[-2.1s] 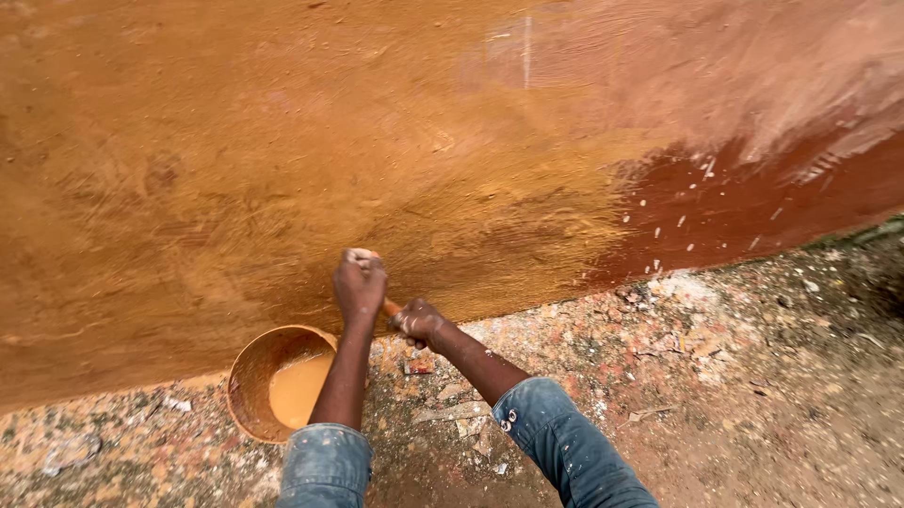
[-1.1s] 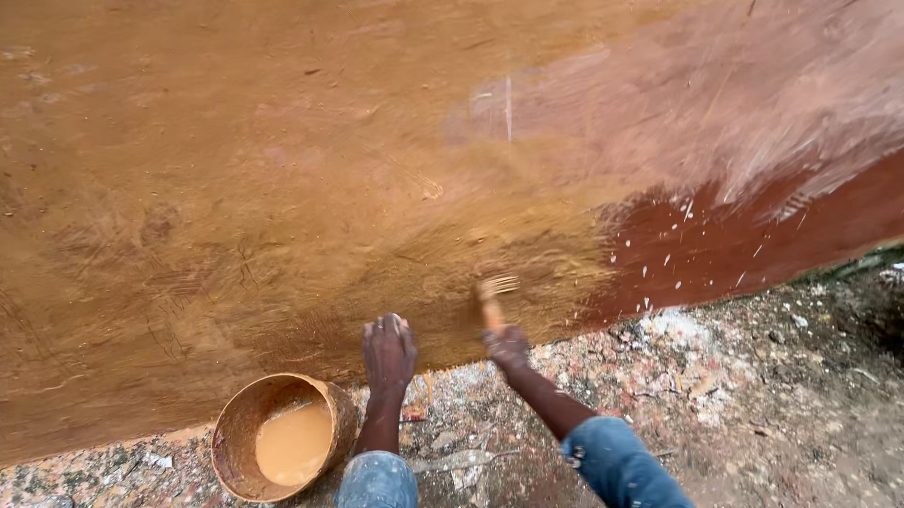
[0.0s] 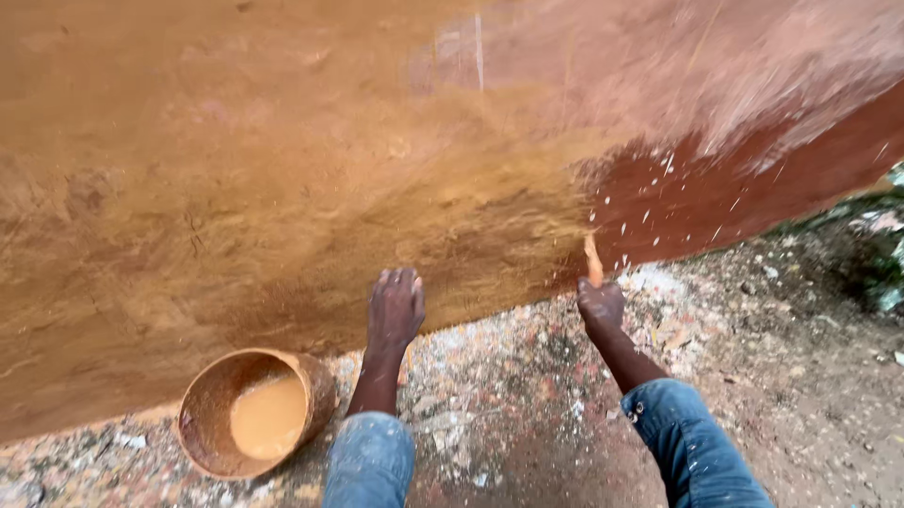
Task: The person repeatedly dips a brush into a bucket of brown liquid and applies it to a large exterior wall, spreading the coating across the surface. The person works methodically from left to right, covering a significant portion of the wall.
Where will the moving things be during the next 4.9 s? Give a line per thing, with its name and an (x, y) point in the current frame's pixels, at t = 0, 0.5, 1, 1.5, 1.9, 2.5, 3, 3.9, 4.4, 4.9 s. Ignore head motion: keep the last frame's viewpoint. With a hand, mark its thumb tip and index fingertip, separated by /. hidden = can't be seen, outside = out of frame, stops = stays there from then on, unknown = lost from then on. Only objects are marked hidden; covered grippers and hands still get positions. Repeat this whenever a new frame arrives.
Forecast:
orange-handled paintbrush: (593, 261) (412, 333) (474, 288) (458, 295) (315, 347) (542, 274) (421, 289) (533, 266) (452, 276) (474, 269)
left hand: (418, 283)/(412, 274) (408, 289)/(402, 283) (372, 303)/(362, 295) (385, 298)/(382, 283) (344, 267)/(344, 263) (338, 295)/(329, 293) (329, 286)/(320, 283) (367, 289)/(356, 279) (390, 289)/(342, 255) (410, 298)/(350, 250)
right hand: (581, 285)/(589, 293) (418, 337)/(437, 342) (480, 306)/(486, 310) (466, 299)/(466, 308) (328, 357)/(341, 365) (525, 288)/(536, 270) (416, 318)/(426, 318) (526, 289)/(533, 289) (437, 305)/(449, 308) (401, 341)/(385, 328)

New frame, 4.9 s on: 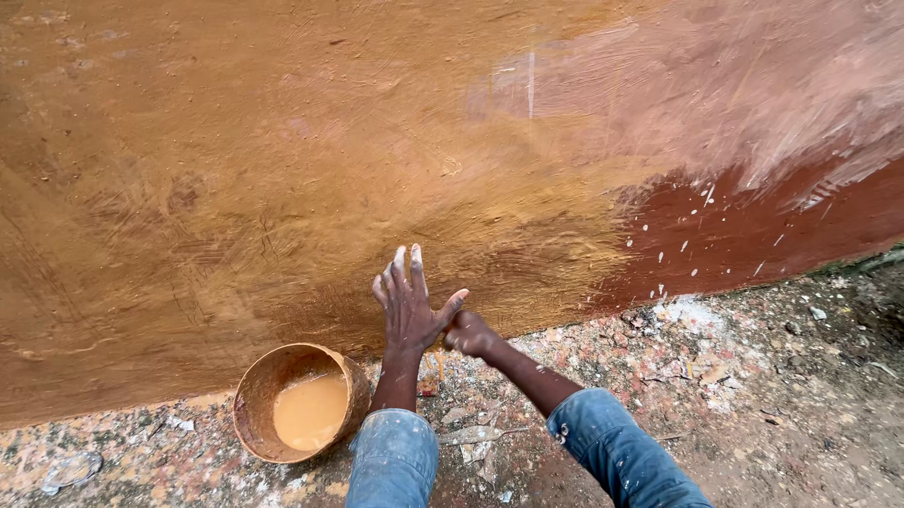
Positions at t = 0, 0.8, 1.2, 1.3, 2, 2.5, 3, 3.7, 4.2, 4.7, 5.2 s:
orange-handled paintbrush: (522, 276) (558, 268) (572, 272) (576, 273) (601, 279) (439, 322) (631, 287) (398, 345) (325, 367) (289, 428) (293, 312)
left hand: (466, 294)/(415, 246) (451, 292)/(397, 248) (451, 286)/(406, 245) (452, 286)/(407, 245) (426, 273)/(397, 248) (428, 276)/(395, 259) (423, 266)/(389, 257) (294, 263)/(316, 266) (205, 326)/(203, 340) (228, 338)/(213, 342) (172, 314)/(175, 320)
right hand: (448, 338)/(434, 324) (541, 291)/(550, 291) (425, 330)/(421, 340) (432, 338)/(428, 342) (579, 291)/(590, 295) (436, 318)/(449, 338) (605, 299)/(610, 299) (419, 350)/(424, 353) (351, 366)/(371, 359) (300, 430)/(308, 415) (315, 312)/(331, 314)

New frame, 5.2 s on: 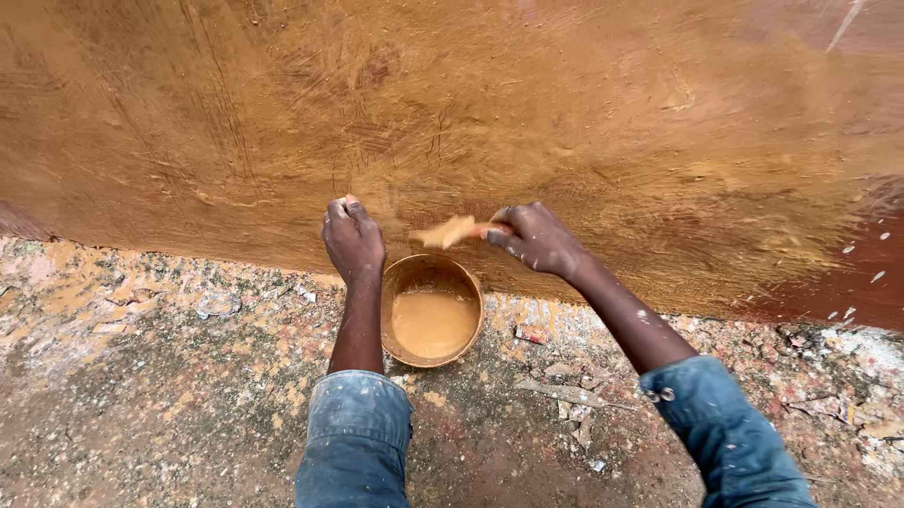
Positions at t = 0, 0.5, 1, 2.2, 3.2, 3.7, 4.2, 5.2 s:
orange-handled paintbrush: (460, 230) (549, 240) (749, 256) (678, 240) (555, 279) (640, 251) (770, 303) (756, 285)
left hand: (351, 200)/(349, 207) (388, 216)/(365, 220) (411, 216)/(384, 223) (552, 245)/(545, 196) (644, 244)/(607, 215) (555, 260)/(535, 224) (546, 268)/(536, 231) (586, 277)/(593, 245)
right hand: (485, 236)/(494, 242) (567, 268)/(566, 257) (744, 281)/(752, 239) (704, 287)/(716, 273) (566, 306)/(568, 297) (655, 293)/(668, 288) (775, 291)/(772, 296) (782, 294)/(766, 289)

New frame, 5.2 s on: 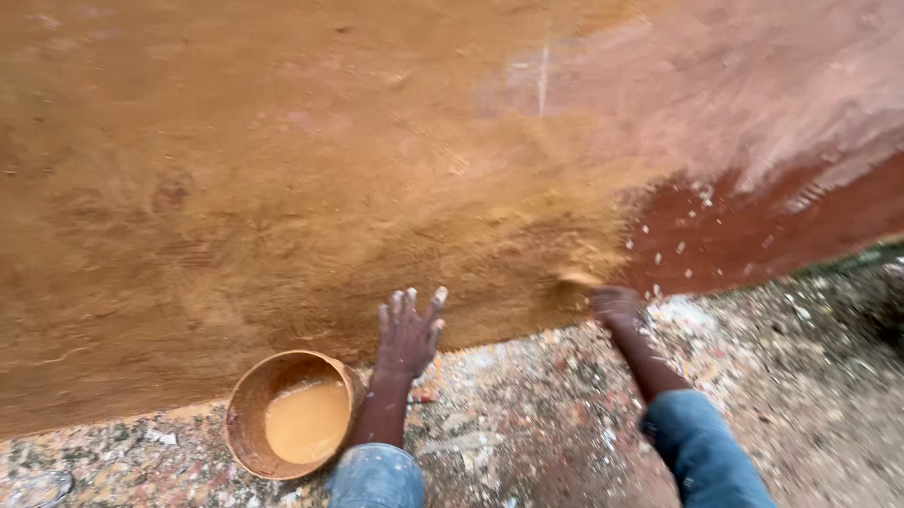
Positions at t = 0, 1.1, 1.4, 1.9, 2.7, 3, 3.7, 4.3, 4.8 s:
orange-handled paintbrush: (582, 282) (454, 283) (638, 269) (439, 293) (311, 383) (320, 355) (343, 291) (689, 113) (621, 112)
left hand: (440, 322)/(438, 291) (421, 243)/(404, 237) (410, 253)/(399, 248) (403, 264)/(392, 262) (177, 371)/(165, 373) (208, 375)/(198, 378) (244, 182)/(251, 177) (578, 181)/(573, 181) (488, 143)/(482, 142)
right hand: (601, 284)/(590, 283) (481, 312)/(487, 316) (619, 284)/(615, 295) (436, 314)/(436, 328) (348, 400)/(360, 404) (318, 444)/(322, 442) (335, 297)/(338, 308) (690, 139)/(675, 147) (627, 144)/(605, 150)

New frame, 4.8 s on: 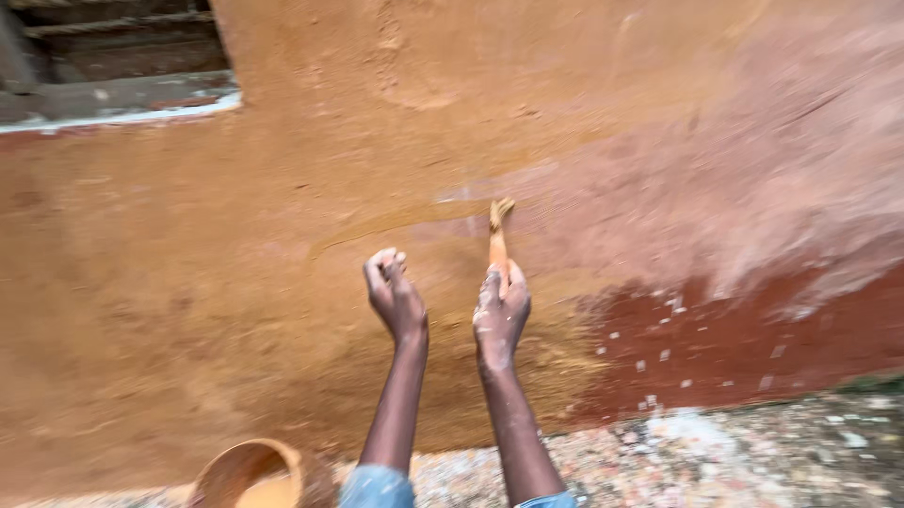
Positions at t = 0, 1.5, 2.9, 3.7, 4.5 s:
orange-handled paintbrush: (497, 237) (394, 288) (437, 246) (405, 360) (429, 233)
left hand: (391, 259)/(393, 257) (320, 232)/(314, 225) (316, 246)/(326, 249) (338, 260)/(337, 255) (272, 267)/(273, 265)
right hand: (498, 263)/(493, 266) (380, 296)/(384, 305) (457, 268)/(455, 276) (425, 361)/(437, 369) (431, 269)/(428, 284)

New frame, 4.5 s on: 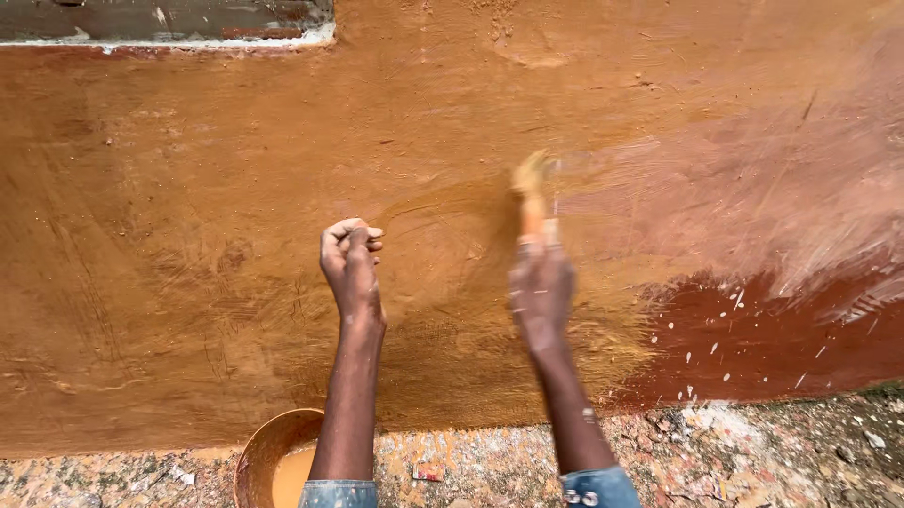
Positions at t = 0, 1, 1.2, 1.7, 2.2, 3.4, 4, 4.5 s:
orange-handled paintbrush: (533, 202) (633, 196) (634, 190) (432, 304) (526, 251) (494, 374) (541, 211) (476, 342)
left hand: (361, 228)/(361, 225) (386, 221)/(394, 225) (406, 224)/(413, 227) (400, 227)/(409, 229) (382, 223)/(391, 232) (413, 247)/(412, 260) (426, 251)/(427, 253) (461, 271)/(468, 280)
right hand: (536, 241)/(522, 256) (633, 230)/(639, 216) (625, 227)/(627, 222) (449, 301)/(446, 299) (545, 254)/(545, 251) (496, 357)/(509, 361) (553, 237)/(569, 228) (488, 332)/(492, 337)

